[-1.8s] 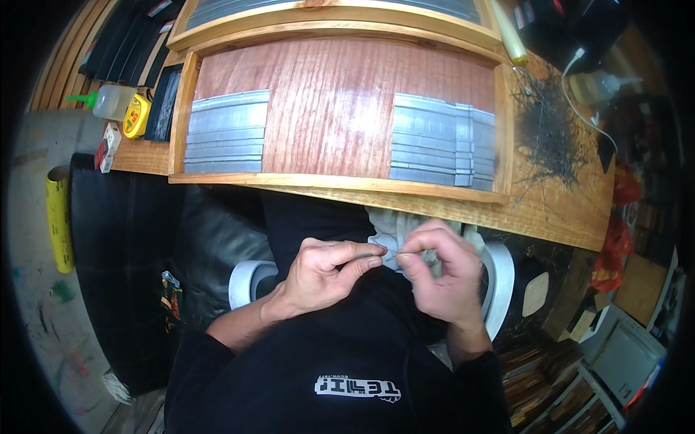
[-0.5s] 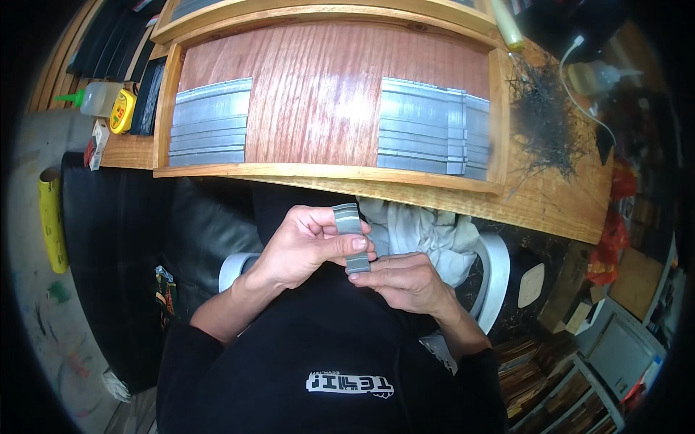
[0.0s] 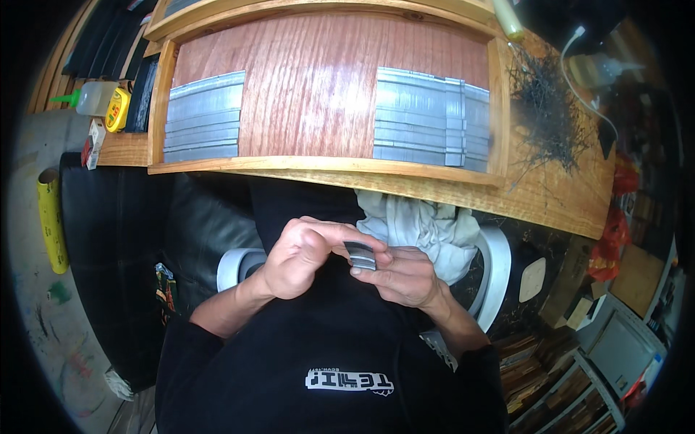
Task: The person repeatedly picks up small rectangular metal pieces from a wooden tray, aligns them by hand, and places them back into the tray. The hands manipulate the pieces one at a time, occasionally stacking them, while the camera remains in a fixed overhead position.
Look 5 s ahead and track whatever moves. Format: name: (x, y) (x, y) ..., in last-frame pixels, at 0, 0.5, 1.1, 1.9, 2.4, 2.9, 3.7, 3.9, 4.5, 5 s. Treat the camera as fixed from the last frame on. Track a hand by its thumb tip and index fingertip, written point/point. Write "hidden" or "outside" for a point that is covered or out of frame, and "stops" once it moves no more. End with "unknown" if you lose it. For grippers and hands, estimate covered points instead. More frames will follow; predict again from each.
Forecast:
stack of small gray metal pieces: (361, 256) (372, 296) (371, 236) (371, 240) (369, 241) (370, 227) (360, 250) (361, 250) (355, 261) (358, 265)
left hand: (304, 235)/(380, 249) (275, 202)/(375, 214) (361, 187)/(388, 207) (372, 220)/(388, 215) (373, 228)/(390, 214) (382, 227)/(390, 223) (372, 248)/(384, 240) (372, 248)/(383, 238) (367, 261)/(383, 230) (371, 262)/(383, 249)
right hand: (367, 272)/(355, 270) (366, 303)/(362, 298) (364, 274)/(358, 269) (365, 275)/(360, 269) (362, 278)/(356, 273) (353, 272)/(351, 263) (381, 233)/(378, 233) (386, 228)/(386, 231) (392, 236)/(396, 230) (382, 236)/(389, 232)

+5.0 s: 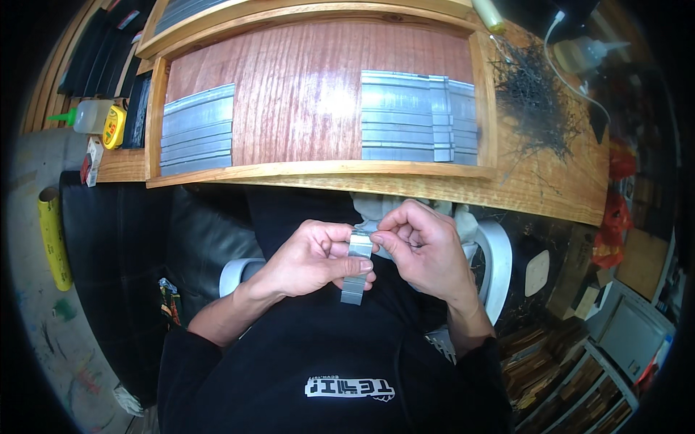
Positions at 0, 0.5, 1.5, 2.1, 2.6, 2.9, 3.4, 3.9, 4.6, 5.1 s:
stack of small gray metal pieces: (356, 267) (358, 262) (335, 231) (322, 223) (344, 237) (368, 241) (374, 221) (368, 229) (364, 258) (363, 257)
left hand: (369, 264)/(380, 250) (368, 260)/(378, 250) (339, 227)/(340, 209) (318, 214)/(321, 197) (348, 230)/(355, 215) (376, 240)/(386, 229) (378, 224)/(387, 221) (378, 229)/(384, 222) (372, 259)/(380, 254) (370, 260)/(380, 250)
right hand: (378, 237)/(384, 232) (377, 236)/(387, 235) (364, 235)/(366, 225) (367, 251)/(370, 238) (368, 278)/(365, 262) (358, 295)/(356, 281) (357, 268)/(357, 259) (353, 279)/(353, 269) (359, 238)/(356, 236) (359, 236)/(353, 226)

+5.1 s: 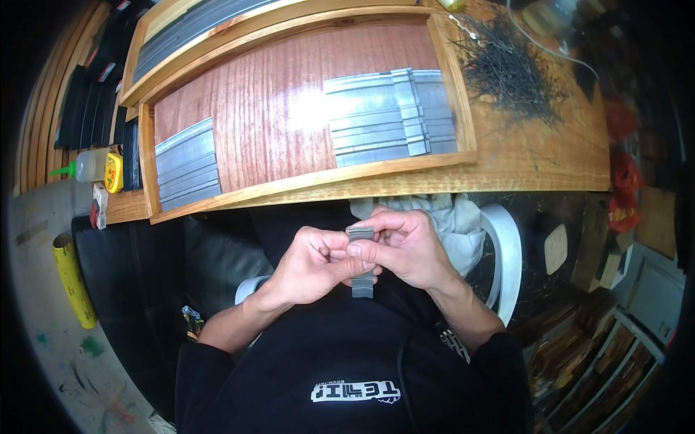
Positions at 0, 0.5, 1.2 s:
stack of small gray metal pieces: (362, 261) (355, 241) (357, 271)
left hand: (369, 264)/(378, 252) (362, 233)/(372, 228) (365, 267)/(373, 259)
right hand: (354, 242)/(348, 233) (353, 215)/(345, 216) (355, 252)/(348, 233)

